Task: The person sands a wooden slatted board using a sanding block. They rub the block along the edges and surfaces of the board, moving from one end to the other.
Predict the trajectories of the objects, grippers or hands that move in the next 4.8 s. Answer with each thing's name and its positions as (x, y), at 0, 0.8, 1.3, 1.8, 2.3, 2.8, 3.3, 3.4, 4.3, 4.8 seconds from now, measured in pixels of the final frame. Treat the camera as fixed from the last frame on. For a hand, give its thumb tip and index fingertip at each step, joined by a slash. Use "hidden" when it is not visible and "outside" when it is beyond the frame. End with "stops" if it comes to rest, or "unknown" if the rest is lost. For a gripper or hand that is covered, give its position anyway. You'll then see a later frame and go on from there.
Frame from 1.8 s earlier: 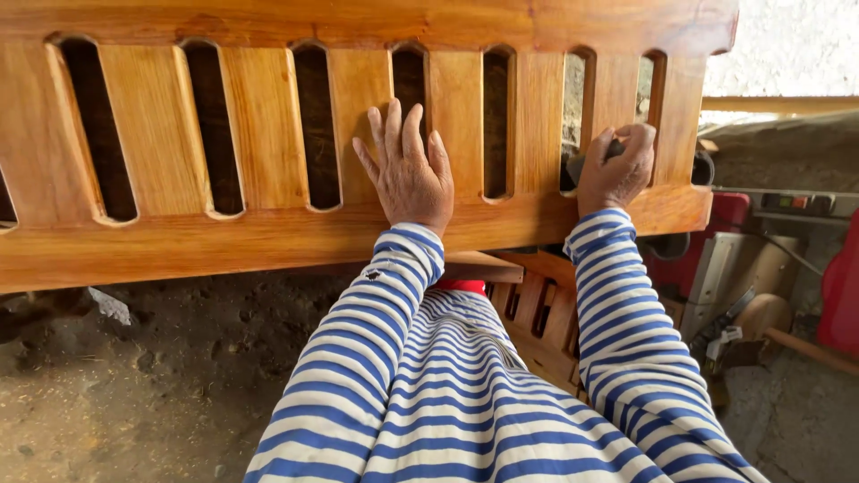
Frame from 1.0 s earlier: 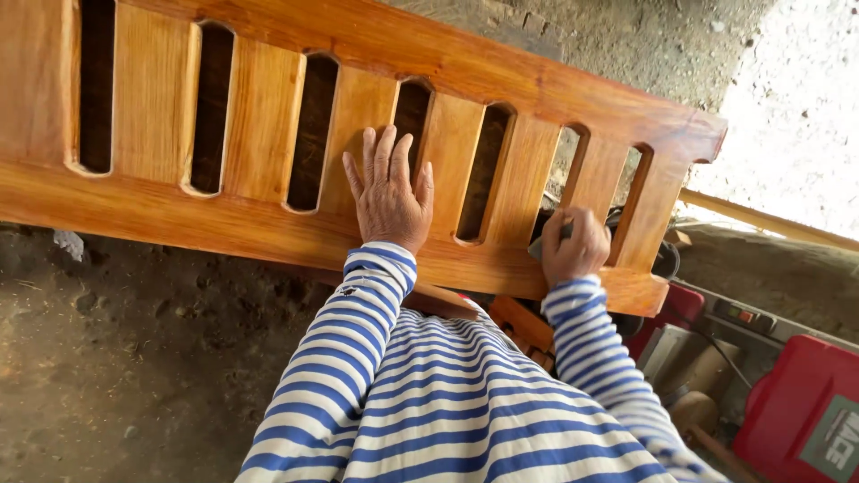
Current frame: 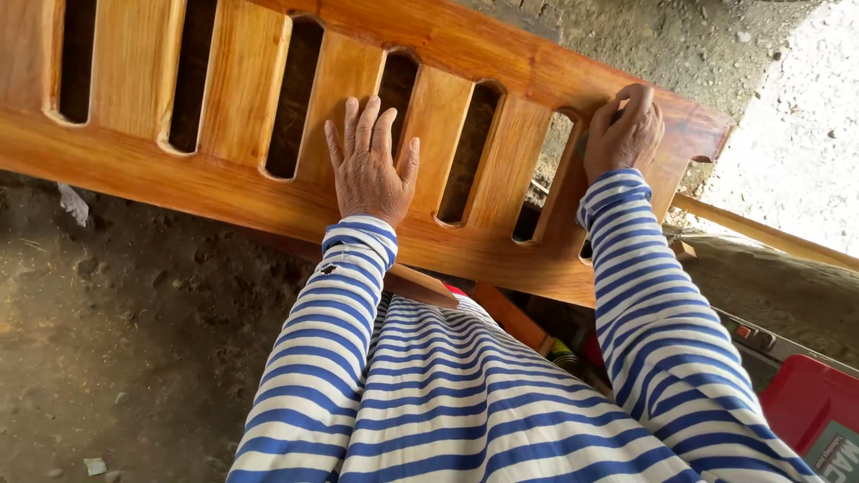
gray folded sandpaper: (601, 131) (575, 170) (600, 110) (521, 220) (507, 143) (471, 227) (490, 142) (481, 188) (505, 178) (476, 247)
left hand: (416, 141)/(392, 111) (414, 137)/(398, 114) (418, 134)/(400, 108) (416, 143)/(396, 112) (402, 160)/(378, 115) (402, 158)/(385, 120) (405, 153)/(389, 118) (402, 153)/(386, 121) (408, 156)/(383, 117) (329, 239)/(332, 217)
right hand: (619, 107)/(621, 104) (583, 148)/(590, 137) (610, 79)/(622, 72) (533, 187)/(537, 182) (521, 100)/(524, 90) (482, 185)/(479, 184) (521, 84)/(517, 83) (506, 138)/(501, 144) (534, 127)/(521, 137) (506, 206)/(515, 201)

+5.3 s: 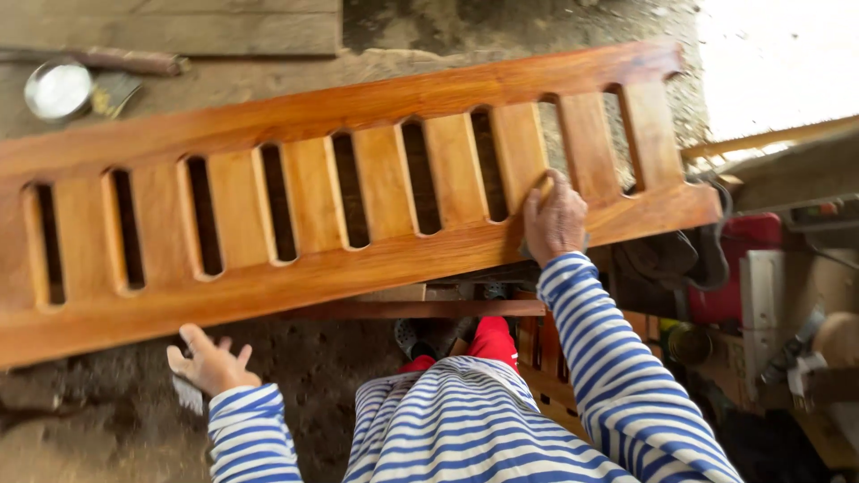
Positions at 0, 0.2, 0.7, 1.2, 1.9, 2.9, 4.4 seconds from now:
varnished wooden slatted board: (314, 196) (314, 196) (306, 198) (343, 198) (367, 194) (303, 202) (303, 202)
gray folded sandpaper: (530, 244) (532, 244) (541, 232) (579, 231) (601, 234) (581, 233) (570, 189)
left hand: (182, 329)/(168, 353) (190, 307)/(204, 324) (195, 301)/(223, 323) (233, 297)/(260, 324) (301, 291)/(320, 313) (400, 186)/(372, 155) (400, 190)/(371, 160)
right hand: (536, 192)/(546, 173) (532, 187)/(554, 162) (528, 173)/(552, 148) (567, 175)/(584, 152) (598, 180)/(607, 157) (579, 222)/(600, 221) (557, 182)/(577, 177)

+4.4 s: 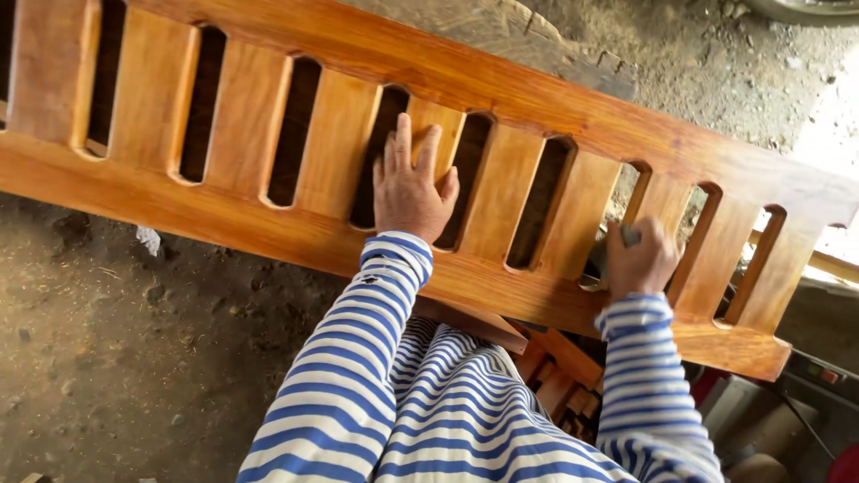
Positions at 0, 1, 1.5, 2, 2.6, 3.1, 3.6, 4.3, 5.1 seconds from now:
gray folded sandpaper: (617, 244) (622, 243) (639, 195) (620, 307) (591, 326) (607, 327) (616, 312) (617, 281) (600, 163)
left hand: (451, 173)/(436, 128) (452, 170)/(436, 125) (451, 165)/(437, 120) (453, 166)/(443, 120) (598, 354)/(596, 307) (606, 310)/(612, 314) (631, 324)/(634, 295) (641, 288)/(640, 277) (580, 171)/(611, 173)
right hand: (608, 229)/(632, 237) (618, 218)/(636, 236) (636, 172)/(660, 186) (644, 278)/(649, 300) (625, 323)/(618, 327) (640, 328)/(627, 324) (627, 312)/(620, 307) (621, 293)/(604, 293) (647, 260)/(682, 238)

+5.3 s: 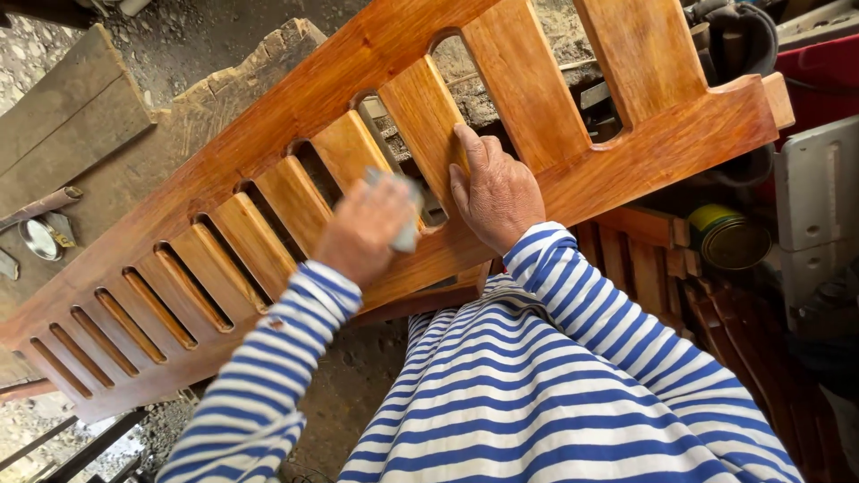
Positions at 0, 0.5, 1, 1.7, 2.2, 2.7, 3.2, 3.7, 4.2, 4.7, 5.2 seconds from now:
gray folded sandpaper: (395, 209) (383, 183) (379, 165) (418, 228) (421, 230) (422, 232) (416, 218) (380, 201) (371, 142) (384, 168) (417, 244)
left hand: (390, 226)/(414, 205) (385, 197)/(405, 180) (373, 182)/(399, 162) (428, 252)/(440, 221) (444, 250)/(443, 229) (448, 231)/(449, 231) (428, 251)/(432, 222) (389, 206)/(399, 193) (376, 149)/(393, 149) (388, 178)/(403, 160) (430, 255)/(435, 243)

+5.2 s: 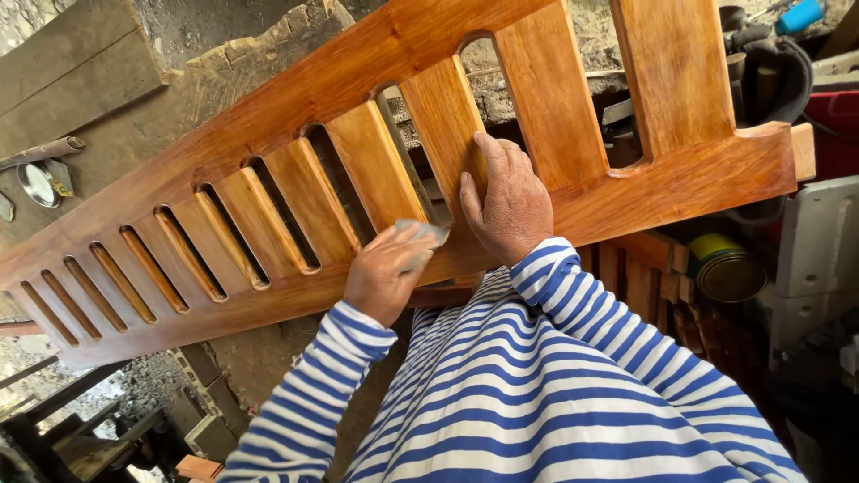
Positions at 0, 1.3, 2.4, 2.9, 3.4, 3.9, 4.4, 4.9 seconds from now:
gray folded sandpaper: (420, 241) (390, 275) (345, 308) (400, 148) (400, 75) (413, 58) (401, 50) (386, 41)
left hand: (432, 255)/(437, 243) (389, 272)/(388, 277) (339, 315)/(335, 312) (268, 245)/(236, 244) (275, 237)/(247, 231) stops
right hand: (466, 176)/(477, 134) (402, 277)/(396, 267) (333, 305)/(335, 301) (389, 147)/(397, 137) (395, 93)/(409, 81) (409, 78)/(418, 61) (407, 63)/(408, 44) (385, 64)/(382, 57)

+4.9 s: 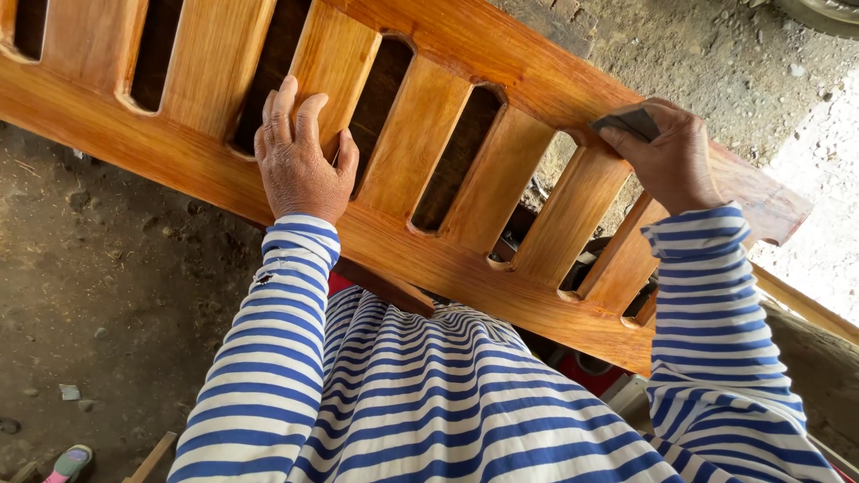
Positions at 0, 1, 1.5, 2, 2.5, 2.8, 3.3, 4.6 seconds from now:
gray folded sandpaper: (627, 125) (589, 126) (589, 135) (597, 138) (619, 141) (665, 192) (541, 221) (548, 129)
left hand: (344, 133)/(322, 99) (343, 133)/(319, 102) (342, 136)/(319, 102) (344, 136)/(322, 103) (346, 135)/(324, 98) (386, 155)/(372, 121) (548, 218)/(541, 204) (559, 124)/(551, 102)
right hand: (603, 132)/(607, 125) (570, 138)/(595, 142) (570, 138)/(598, 147) (576, 135)/(592, 138) (609, 128)/(624, 124) (660, 186)/(673, 183) (544, 216)/(561, 227) (588, 202)/(627, 196)

